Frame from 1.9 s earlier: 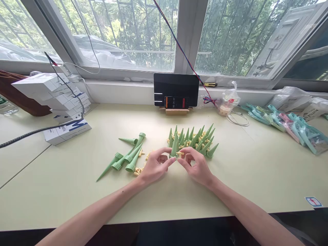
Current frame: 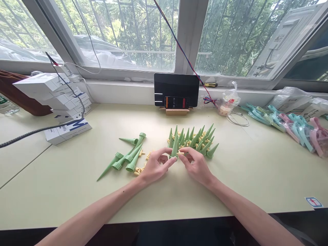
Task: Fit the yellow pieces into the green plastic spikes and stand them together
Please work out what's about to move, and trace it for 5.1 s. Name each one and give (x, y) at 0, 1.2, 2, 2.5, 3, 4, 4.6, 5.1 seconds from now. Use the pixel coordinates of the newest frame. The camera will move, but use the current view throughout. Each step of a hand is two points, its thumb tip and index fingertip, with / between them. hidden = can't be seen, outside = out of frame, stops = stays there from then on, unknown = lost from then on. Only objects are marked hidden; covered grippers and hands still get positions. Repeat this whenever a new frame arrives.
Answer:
green plastic spike: (175, 149) (175, 149) (179, 155) (178, 158) (174, 149) (176, 151) (176, 149) (178, 156)
right hand: (180, 155)/(179, 153) (180, 155)/(180, 156) (183, 154)/(188, 163) (182, 152)/(185, 162) (180, 155)/(178, 154) (181, 151)/(184, 162) (181, 154)/(182, 159) (183, 153)/(188, 163)

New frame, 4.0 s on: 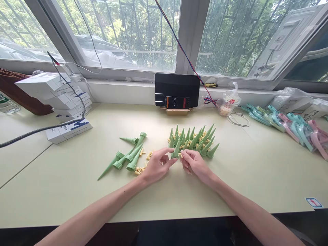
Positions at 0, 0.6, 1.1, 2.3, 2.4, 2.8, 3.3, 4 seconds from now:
right hand: (182, 151)/(184, 162) (182, 154)/(182, 159) (183, 153)/(188, 163) (182, 153)/(182, 158) (181, 154)/(181, 155) (181, 154)/(179, 155) (181, 156)/(179, 160) (181, 155)/(184, 165)

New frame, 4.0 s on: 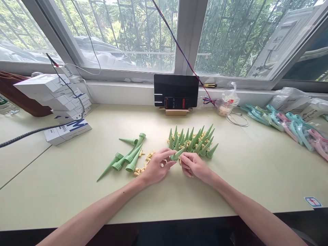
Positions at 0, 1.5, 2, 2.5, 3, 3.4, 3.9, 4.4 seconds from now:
green plastic spike: (177, 154) (176, 152) (179, 159) (181, 163) (176, 151) (177, 151) (178, 157) (177, 152)

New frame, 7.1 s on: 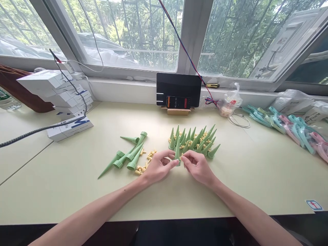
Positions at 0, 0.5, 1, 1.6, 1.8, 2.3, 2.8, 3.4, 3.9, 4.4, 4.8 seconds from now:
green plastic spike: (177, 152) (177, 152) (178, 153) (170, 169) stops
yellow cross-shaped valve: (181, 158) (181, 157) (181, 158) (175, 167) stops
left hand: (180, 161)/(178, 158) (180, 160)/(177, 159) (178, 159)/(177, 160) (160, 138)/(164, 148) (162, 139)/(164, 149) (164, 142)/(167, 152) (163, 142)/(166, 153) (164, 143)/(165, 155) (164, 142)/(166, 155) (165, 143)/(167, 149) (174, 152)/(175, 158)
right hand: (182, 158)/(184, 164) (182, 158)/(184, 164) (182, 158)/(183, 164) (176, 165)/(180, 174) (176, 163)/(179, 171) (178, 160)/(178, 166) (170, 158)/(168, 160) (168, 157)/(166, 160) (172, 157)/(166, 161) (169, 155)/(168, 159) (176, 161)/(171, 161)

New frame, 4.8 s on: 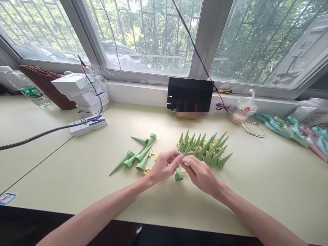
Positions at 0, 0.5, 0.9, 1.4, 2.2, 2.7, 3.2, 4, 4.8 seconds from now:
green plastic spike: (178, 174) (178, 174) (178, 174) (178, 174) (179, 170) (179, 168) (179, 162) (177, 153) (180, 153)
yellow cross-shaped valve: (183, 172) (183, 172) (183, 172) (183, 172) (185, 172) (186, 172) (186, 166) (184, 157) (185, 157)
small yellow pin: (178, 158) (182, 164) (185, 164) (186, 160) (187, 160) (186, 159) (187, 159) (189, 158) (189, 157)
left hand: (184, 156)/(184, 162) (184, 158)/(181, 166) (185, 160)/(181, 169) (181, 157)/(175, 168) (184, 170)/(178, 176) (184, 170)/(181, 173) (183, 167)/(186, 164) (183, 163)/(183, 153) (183, 163)/(178, 142)
right hand: (185, 165)/(179, 164) (184, 169)/(182, 167) (187, 166)/(184, 167) (191, 163)/(189, 163) (191, 163)/(190, 163) (191, 163)/(189, 163) (191, 162)/(190, 162) (194, 160)/(190, 159) (193, 159)/(190, 158)

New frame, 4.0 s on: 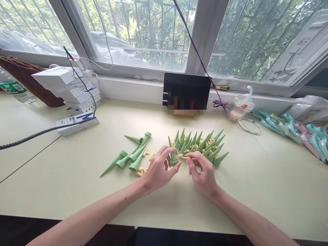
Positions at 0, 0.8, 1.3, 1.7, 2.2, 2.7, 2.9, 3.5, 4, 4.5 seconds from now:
left hand: (179, 163)/(178, 153) (178, 163)/(173, 141) (180, 162)/(176, 145) (179, 162)/(177, 144) (181, 161)/(178, 144) (181, 162)/(178, 145) (180, 162)/(178, 145) (179, 165)/(180, 148) (179, 162)/(177, 145) (179, 164)/(178, 147)
right hand: (189, 160)/(185, 158) (188, 158)/(186, 157) (185, 159)/(183, 158) (185, 159)/(182, 158) (185, 159)/(182, 159) (185, 160)/(182, 159) (185, 160)/(183, 160) (186, 158)/(187, 169) (184, 160)/(183, 157) (184, 159)/(186, 168)

